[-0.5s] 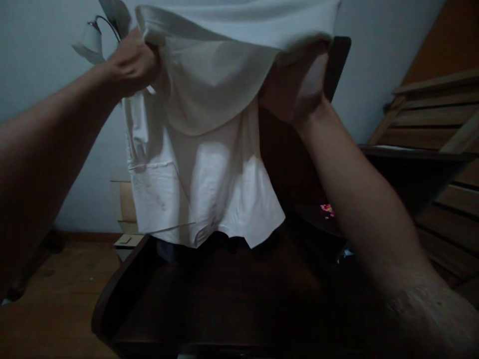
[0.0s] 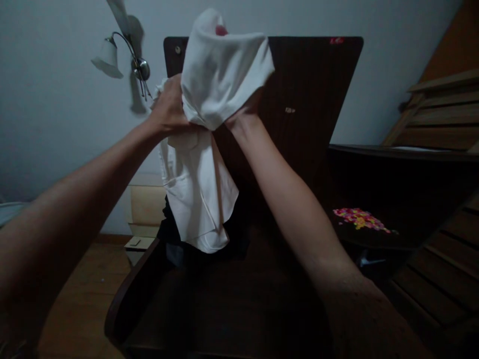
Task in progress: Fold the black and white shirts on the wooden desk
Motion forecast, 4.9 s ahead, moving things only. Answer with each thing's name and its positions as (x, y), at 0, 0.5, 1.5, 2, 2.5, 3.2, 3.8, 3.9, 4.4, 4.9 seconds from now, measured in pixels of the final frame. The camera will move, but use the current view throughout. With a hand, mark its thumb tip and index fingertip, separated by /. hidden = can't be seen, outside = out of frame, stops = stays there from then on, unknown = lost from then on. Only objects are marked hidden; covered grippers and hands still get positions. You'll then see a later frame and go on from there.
white shirt: (207, 166) (196, 192) (206, 228) (205, 224) (203, 216) (201, 223) stops

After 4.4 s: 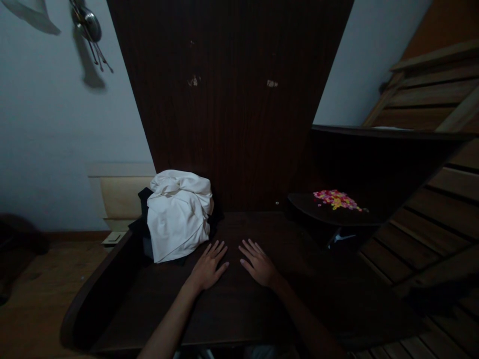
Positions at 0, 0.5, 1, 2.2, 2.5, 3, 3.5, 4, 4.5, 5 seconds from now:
white shirt: (178, 214) (178, 214) (178, 214) (178, 214) (178, 214) (178, 214) (178, 214) (182, 216) (183, 212) (212, 239)

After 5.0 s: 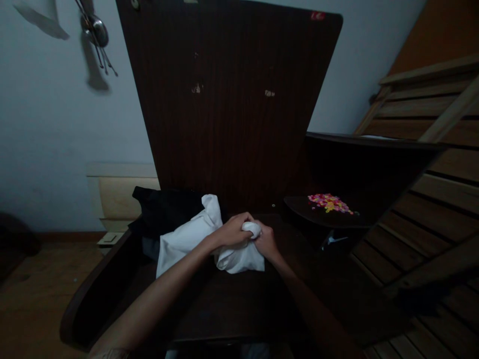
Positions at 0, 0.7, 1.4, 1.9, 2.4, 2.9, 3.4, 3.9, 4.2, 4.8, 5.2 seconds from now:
white shirt: (210, 239) (240, 245) (227, 256) (228, 263) (233, 255) (235, 250) (236, 244) (236, 247) (239, 247) (239, 259) (250, 273)
left hand: (252, 232)/(254, 226) (218, 242)/(222, 243) (217, 243)/(213, 245) (217, 217)/(215, 220) (218, 266)/(217, 257) (228, 284)/(220, 281) (210, 262)/(211, 259) (201, 246)/(202, 233) (210, 261)/(215, 242) (223, 253)/(227, 249) (244, 254)/(253, 247)
right hand: (250, 232)/(247, 224) (275, 216)/(275, 212) (259, 226)/(255, 222) (224, 258)/(222, 246) (247, 228)/(240, 226) (237, 267)/(232, 259) (260, 230)/(255, 231) (238, 280)/(233, 279) (231, 253)/(232, 233) (245, 262)/(241, 230) (268, 267)/(251, 240)

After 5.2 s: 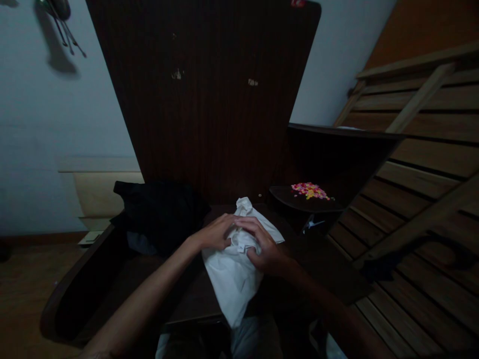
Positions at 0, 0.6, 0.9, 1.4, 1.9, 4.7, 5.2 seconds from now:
white shirt: (237, 257) (247, 254) (245, 254) (238, 247) (227, 231) (224, 243) (231, 257)
left hand: (230, 241)/(239, 234) (240, 240)/(245, 232) (244, 247)/(246, 238) (219, 202)/(212, 205) (201, 191)/(189, 197) (198, 218)/(197, 219) (220, 243)/(220, 231)
right hand: (252, 249)/(234, 226) (267, 231)/(254, 217) (258, 229)/(250, 217) (240, 241)/(245, 227) (250, 216)/(250, 217) (264, 202)/(265, 206) (239, 231)/(239, 227)

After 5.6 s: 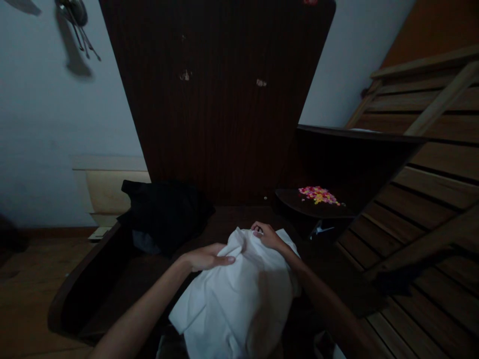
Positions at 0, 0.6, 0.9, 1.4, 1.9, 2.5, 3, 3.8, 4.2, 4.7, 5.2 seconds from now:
white shirt: (238, 289) (231, 252) (233, 257) (235, 254) (235, 250) (230, 244) (228, 245) (227, 242) (225, 239) (229, 234) (228, 230)
left hand: (235, 260)/(236, 265) (198, 214)/(200, 213) (207, 224)/(213, 218) (209, 218)/(213, 212) (218, 231)/(218, 226) (200, 236)/(203, 226) (188, 267)/(187, 255) (148, 253)/(153, 255) (165, 251)/(162, 256) (205, 258)/(196, 234) (200, 224)/(186, 213)
right hand: (254, 232)/(251, 231) (272, 215)/(270, 215) (254, 222)/(249, 218) (251, 227)/(249, 219) (250, 223)/(250, 215) (243, 223)/(242, 215) (262, 255)/(274, 264) (271, 253)/(270, 257) (265, 244)/(272, 253) (259, 245)/(266, 229) (256, 232)/(258, 229)

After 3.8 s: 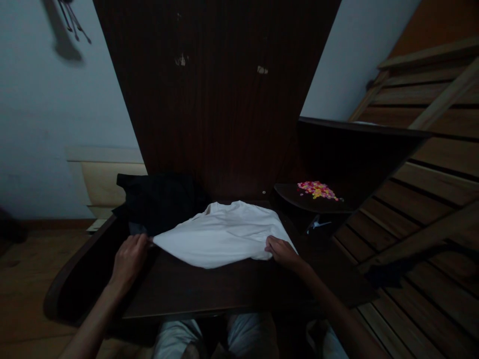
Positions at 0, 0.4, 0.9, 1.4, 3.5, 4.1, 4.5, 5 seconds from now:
white shirt: (225, 235) (223, 232) (227, 227) (226, 224) (230, 261) (231, 262) (232, 267) (230, 270)
left hand: (146, 245)/(150, 247) (163, 243)/(160, 249) (203, 251)/(194, 228) (198, 217)/(184, 206) unknown
right hand: (268, 246)/(267, 250) (263, 238)/(269, 247) (257, 238)/(264, 223) (254, 226)/(256, 223) (252, 267)/(243, 243) (244, 247)/(243, 227) (245, 282)/(246, 240) (247, 236)/(250, 225)

